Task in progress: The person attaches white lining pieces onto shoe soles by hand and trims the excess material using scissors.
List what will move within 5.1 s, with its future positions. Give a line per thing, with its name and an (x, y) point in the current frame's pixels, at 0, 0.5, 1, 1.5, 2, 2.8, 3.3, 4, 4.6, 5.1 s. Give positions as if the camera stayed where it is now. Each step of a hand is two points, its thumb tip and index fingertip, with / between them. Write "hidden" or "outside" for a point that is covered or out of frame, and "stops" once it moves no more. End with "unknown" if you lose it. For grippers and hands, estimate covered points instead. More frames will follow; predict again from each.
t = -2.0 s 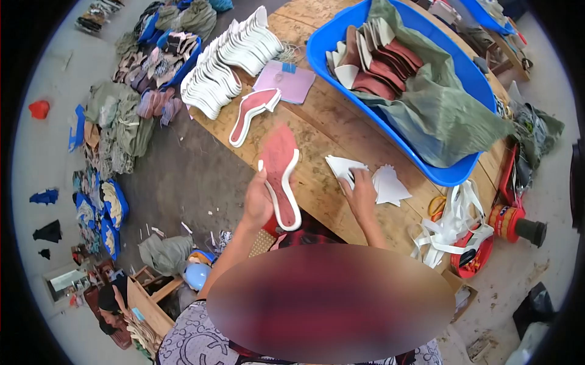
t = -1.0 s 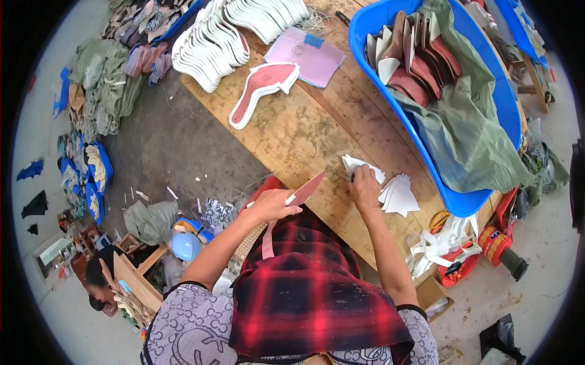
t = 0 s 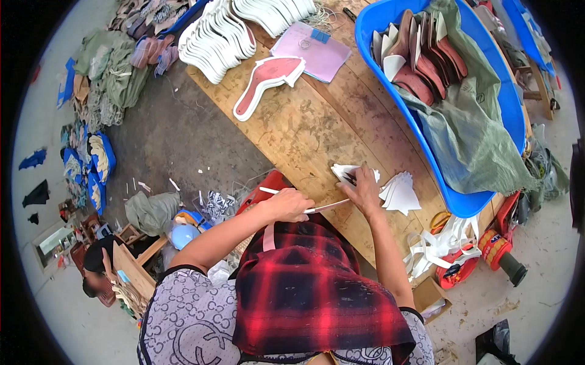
red shoe sole with white edging: (313, 210) (312, 212) (315, 214) (323, 209) (329, 205) (334, 211) (337, 209) (415, 244) (404, 295) (407, 290)
white triangular lining piece: (349, 172) (352, 172) (348, 171) (347, 172) (348, 172) (369, 189) (367, 189) (442, 298) (443, 309) (445, 309)
small black thread snips: (350, 179) (347, 182) (347, 177) (349, 172) (348, 173) (389, 194) (386, 190) (419, 248) (447, 310) (444, 319)
left hand: (304, 219)/(305, 207) (303, 218)/(305, 209) (305, 217)/(309, 211) (318, 212)/(322, 207) (323, 205)/(325, 202) (327, 210)/(329, 206) (329, 216)/(333, 205) (417, 291)/(420, 274) (400, 333)/(417, 308) (402, 324)/(415, 300)
right hand: (347, 183)/(354, 175) (346, 186)/(352, 177) (344, 183)/(352, 174) (346, 180)/(351, 172) (345, 178)/(350, 172) (385, 189)/(383, 192) (385, 187)/(383, 189) (460, 307)/(466, 292) (456, 301)/(445, 304) (452, 312)/(442, 311)

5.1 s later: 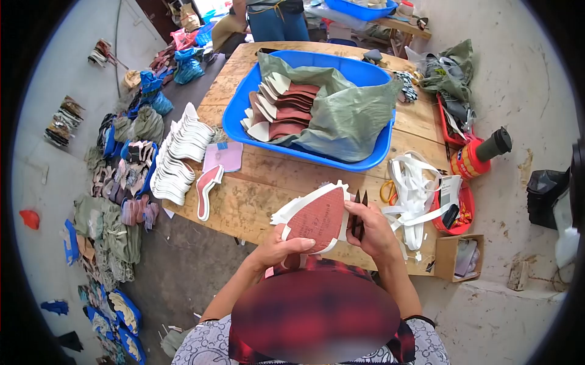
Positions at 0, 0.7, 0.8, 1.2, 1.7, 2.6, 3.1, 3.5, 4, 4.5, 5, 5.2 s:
red shoe sole with white edging: (313, 226) (310, 226) (308, 227) (298, 232) (204, 180) (206, 183) stops
red shoe sole with cream toe: hidden hidden hidden hidden hidden hidden hidden hidden (289, 82) (288, 83) (285, 73) (285, 63)
white triangular lining piece: (315, 198) (309, 203) (307, 205) (292, 215) (215, 172) (219, 175) (222, 167) hidden hidden hidden hidden hidden
small black thread snips: (358, 215) (352, 223) (349, 220) (333, 221) (322, 234) (429, 250) hidden hidden hidden hidden hidden hidden
long white edging strip: hidden hidden hidden hidden hidden (398, 243) (394, 240) (387, 227) (375, 240) (364, 228) (361, 231) (366, 233)
left hand: (310, 243)/(318, 224) (310, 245)/(311, 221) (309, 243)/(307, 222) (297, 249)/(295, 230) (206, 194)/(196, 185) (212, 208)/(202, 196) (237, 181)/(233, 174) (261, 102)/(251, 100) (278, 75)/(267, 73) (275, 83)/(267, 76) (287, 74)/(283, 71) (286, 54)/(283, 50)
right hand: (350, 202)/(343, 210) (341, 208)/(334, 217) (336, 211)/(334, 221) (322, 214)/(322, 220) (320, 220)/(313, 227) (426, 244)/(423, 246) (401, 257)/(405, 256) (412, 250)/(412, 252) (397, 256)/(397, 258) (372, 244)/(374, 252) (375, 242)/(376, 245) (383, 241)/(386, 244)

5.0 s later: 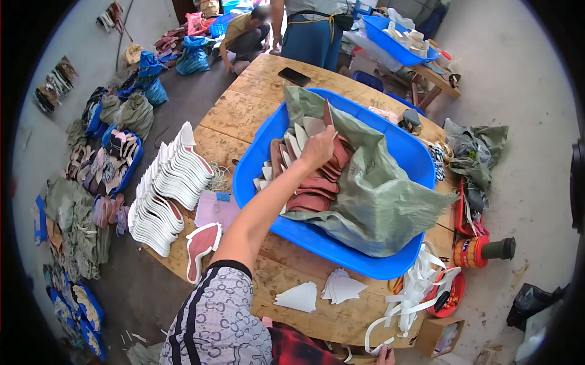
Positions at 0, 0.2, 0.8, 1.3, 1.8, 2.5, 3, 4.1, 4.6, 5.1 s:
red shoe sole with cream toe: (331, 137) (359, 154) (389, 356) outside outside outside outside outside outside outside
small black thread snips: hidden hidden (417, 354) outside outside outside outside outside outside outside
long white edging strip: (373, 333) (377, 334) (435, 346) outside outside (420, 357) outside outside outside outside
left hand: (333, 139)/(329, 133) (364, 140)/(363, 133) (400, 328)/(399, 319) (404, 362)/(400, 352) outside/(407, 357) outside/(370, 361) outside outside outside/(395, 363) outside
right hand: (385, 348)/(383, 346) (393, 346)/(392, 344) (417, 347)/(415, 343) (419, 364)/(418, 363) outside/(409, 364) (449, 341)/(447, 336) outside/(423, 364) (440, 361)/(416, 357) (432, 357)/(421, 361) (437, 364)/outside

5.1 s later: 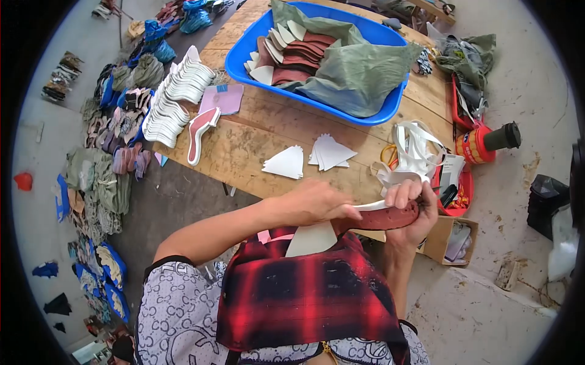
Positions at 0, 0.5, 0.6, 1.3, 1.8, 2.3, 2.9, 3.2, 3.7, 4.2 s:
red shoe sole with cream toe: (352, 222) (382, 176) (373, 184) (388, 158) (377, 186) (379, 191) (388, 210) (394, 205) (387, 241) (399, 208)
small black thread snips: (426, 179) (439, 159) (451, 161) (433, 230) (437, 186) (427, 203) (415, 222) (408, 231) hidden hidden
long white edging strip: (370, 206) (420, 143) (427, 150) (426, 157) (410, 126) (387, 167) (426, 196) (435, 187) (399, 216) (421, 210)
left hand: (353, 215)/(339, 209) (392, 218)/(397, 150) (393, 224)/(404, 157) (400, 177)/(411, 125) (403, 115)/(404, 107) (374, 135)/(378, 134) (376, 254)/(396, 192) (387, 251)/(393, 199) (376, 279)/(373, 233) (382, 245)/(408, 198)
right hand: (430, 183)/(415, 196) (440, 137)/(420, 120) (449, 137)/(426, 129) (422, 199)/(420, 189) (434, 159)/(423, 150) (384, 209)/(397, 180) (392, 242)/(399, 180) (426, 214)/(409, 183) (415, 207)/(418, 204) (427, 198)/(417, 199)

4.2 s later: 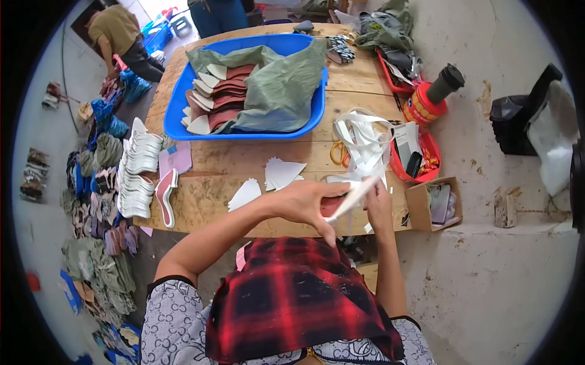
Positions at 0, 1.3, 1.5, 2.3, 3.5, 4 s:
red shoe sole with cream toe: (336, 204) (260, 199) (275, 199) (260, 222) (219, 186) (221, 206)
small black thread snips: hidden (324, 180) hidden hidden hidden (231, 179)
long white edging strip: (366, 196) (330, 156) hidden hidden hidden hidden
left hand: (329, 245)/(346, 190) (268, 232)/(267, 185) (286, 212)/(271, 186) (246, 201)/(261, 195) (200, 174)/(223, 164) (202, 190)/(222, 178)
right hand: (370, 181)/(363, 186) (321, 173)/(316, 164) (285, 185)/(287, 167) (254, 187)/(245, 181) (220, 173)/(226, 190) (216, 189)/(223, 190)

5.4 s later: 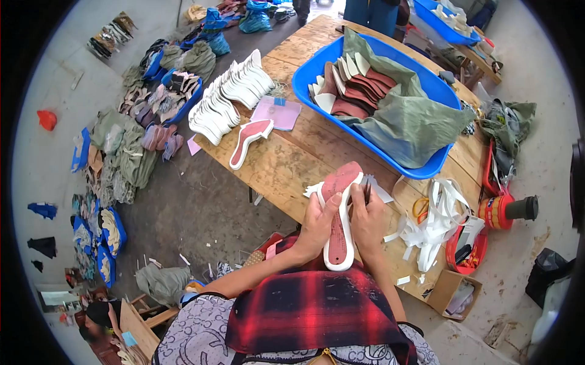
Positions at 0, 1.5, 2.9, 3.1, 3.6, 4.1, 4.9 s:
red shoe sole with cream toe: (337, 210) (348, 210) (349, 190) (351, 198) (365, 233) (361, 219) (363, 226)
small black thread snips: (367, 192) (378, 200) hidden (383, 220) (375, 233) (366, 246) (366, 255)
left hand: (337, 196)/(338, 192) (341, 198)/(358, 210) (342, 183)/(335, 169) (346, 195)/(330, 164) (351, 252)/(353, 240) (346, 248)/(352, 237) (346, 240)/(354, 248)
right hand: (357, 187)/(353, 195) (373, 198)/(377, 188) (364, 217)/(370, 203) (370, 226)/(370, 214) (390, 228)/(396, 216) (360, 246)/(368, 238) (355, 253)/(366, 247)

